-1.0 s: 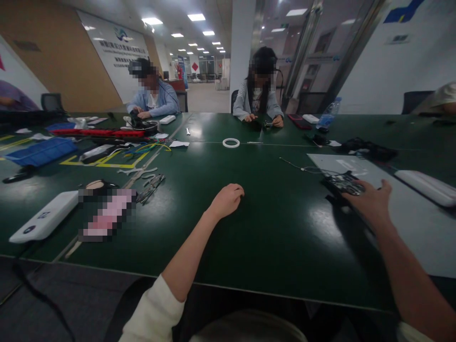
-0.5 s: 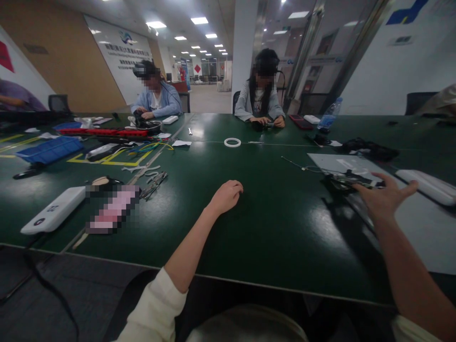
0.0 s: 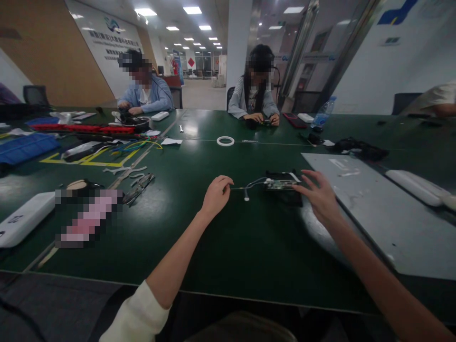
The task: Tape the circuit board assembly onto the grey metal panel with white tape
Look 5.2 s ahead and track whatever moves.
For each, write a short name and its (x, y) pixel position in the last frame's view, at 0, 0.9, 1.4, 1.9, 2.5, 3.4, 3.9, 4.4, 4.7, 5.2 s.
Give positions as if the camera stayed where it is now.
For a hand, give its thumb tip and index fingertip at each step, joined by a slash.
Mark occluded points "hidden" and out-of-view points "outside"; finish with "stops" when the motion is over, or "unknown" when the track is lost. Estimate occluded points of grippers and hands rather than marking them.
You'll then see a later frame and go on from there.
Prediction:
circuit board assembly with black bracket and cables: (281, 184) (254, 201) stops
white tape strip: hidden (358, 214) hidden hidden (297, 178) (237, 210) stops
white tape strip: (349, 174) (349, 174) (349, 174) (349, 174) (349, 174) (349, 174) (344, 176) (316, 172) (296, 169) (235, 204)
left hand: (229, 186)/(236, 186) (255, 204)/(258, 196) (254, 205)/(258, 197) (254, 205)/(258, 196) (254, 205)/(258, 197) (253, 206)/(257, 197) (253, 205)/(257, 195) (253, 205)/(257, 195) (252, 206)/(256, 196) (249, 207)/(252, 202)
right hand: (289, 187)/(295, 173) (327, 183)/(332, 173) unknown

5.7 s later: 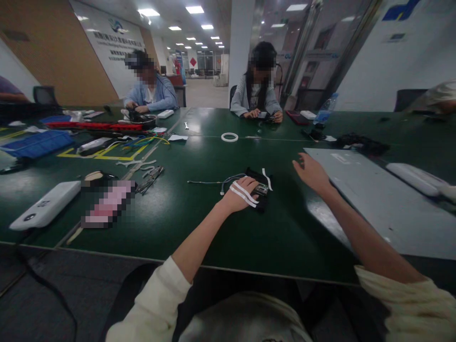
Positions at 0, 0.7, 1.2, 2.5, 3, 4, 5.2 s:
circuit board assembly with black bracket and cables: (259, 188) (259, 188) (258, 192) (245, 170) (249, 174) (262, 194) (256, 193)
grey metal panel: (381, 199) (382, 203) (374, 208) (302, 208) (292, 204) (250, 205) (246, 205)
white tape strip: (242, 198) (240, 196) (237, 194) (221, 180) (223, 182) (239, 196) (199, 213)
white tape strip: (246, 192) (244, 191) (241, 190) (226, 175) (230, 178) (245, 192) (204, 207)
left hand: (258, 196)/(261, 185) (257, 198)/(258, 182) (256, 200)/(252, 184) (245, 178)/(234, 167) (247, 181)/(237, 170) (258, 203)/(249, 189) (220, 210)/(222, 195)
right hand: (294, 163)/(298, 156) (308, 180)/(315, 176) (309, 184)/(317, 180) (247, 218)/(245, 198) (242, 236)/(236, 208) (250, 258)/(230, 238) (264, 203)/(259, 172)

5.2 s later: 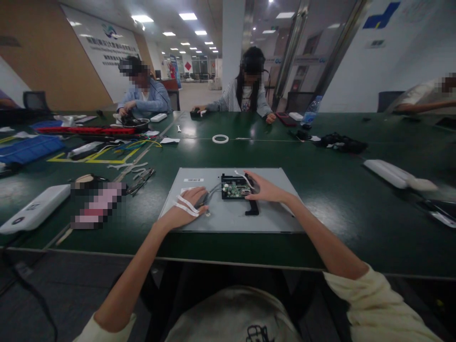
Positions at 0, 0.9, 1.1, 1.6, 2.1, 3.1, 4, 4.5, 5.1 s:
white tape strip: (187, 210) (190, 194) (216, 180) (225, 184) (225, 185) (225, 184) (223, 184) (218, 185) (217, 185)
white tape strip: (188, 203) (193, 188) (219, 174) (227, 179) (227, 180) (227, 179) (226, 179) (221, 179) (223, 182)
left hand: (206, 207)/(209, 193) (211, 185)/(211, 176) (233, 177)/(233, 168) (237, 181)/(237, 177) (236, 182)/(237, 178) (236, 182)/(236, 179) (234, 181)/(235, 170) (233, 176)/(234, 177) (233, 179)/(229, 181)
right hand: (248, 199)/(244, 170) (247, 197)/(244, 170) (247, 197)/(243, 170) (247, 196)/(244, 171) (249, 178)/(250, 179) (248, 182)/(247, 179) (253, 178)/(249, 175) (250, 177)/(247, 174) (250, 180)/(248, 179)

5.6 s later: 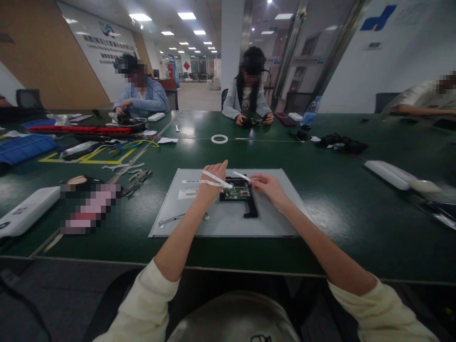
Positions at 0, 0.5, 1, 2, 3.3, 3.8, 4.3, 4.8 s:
white tape strip: (214, 183) (226, 188) (228, 189) (224, 190) (224, 190) (221, 193) (233, 209) (228, 211)
white tape strip: (217, 178) (230, 184) (230, 184) (229, 182) (240, 175) (251, 191) (253, 205) (251, 206)
left hand: (225, 173)/(229, 163) (243, 186)/(243, 179) (243, 187)/(243, 180) (237, 181)/(238, 172) (233, 179)/(236, 176) (244, 189)/(243, 197) (245, 205)/(242, 209) (235, 209)/(234, 212)
right hand: (251, 183)/(249, 179) (252, 183)/(250, 182) (251, 186)/(249, 184) (243, 191)/(243, 196) (250, 182)/(249, 184) (256, 188)/(256, 194) (259, 201)/(264, 207) (266, 201)/(267, 201)

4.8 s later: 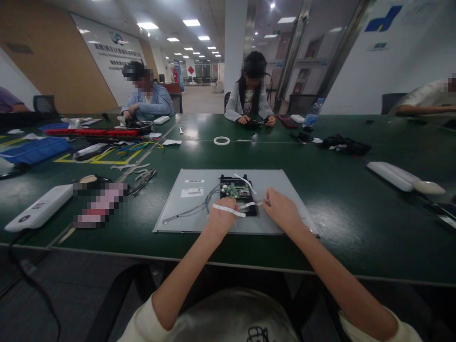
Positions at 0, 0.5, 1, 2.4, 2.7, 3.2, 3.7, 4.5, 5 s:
grey metal panel: (233, 202) (233, 202) (233, 202) (233, 202) (231, 195) (234, 193) (268, 186) (320, 175) hidden
white tape strip: (229, 210) (221, 210) (233, 186) (212, 196) (320, 181) stops
left hand: (235, 207)/(234, 210) (233, 207)/(233, 211) (211, 199)/(208, 206) (212, 198)/(211, 185) (213, 204)/(211, 184) (198, 184)/(198, 173) (195, 183)/(196, 171) (202, 191)/(209, 183) (207, 196)/(214, 190)
right hand: (265, 200)/(266, 200) (244, 220)/(232, 213) (235, 190)/(232, 189) (213, 226)/(209, 211) (229, 234)/(212, 214) (235, 229)/(221, 208) (252, 206)/(252, 192) (289, 173)/(301, 170) unknown

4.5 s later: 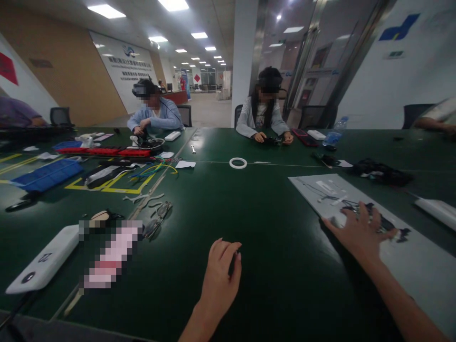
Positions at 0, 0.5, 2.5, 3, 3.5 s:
circuit board assembly with black bracket and cables: (367, 219) (367, 219) hidden hidden (329, 288)
grey metal panel: (378, 233) hidden (425, 270) stops
left hand: (236, 257)/(243, 245) (240, 260)/(247, 252) (246, 267)/(253, 257) (250, 270)/(256, 264) (240, 259)/(246, 251)

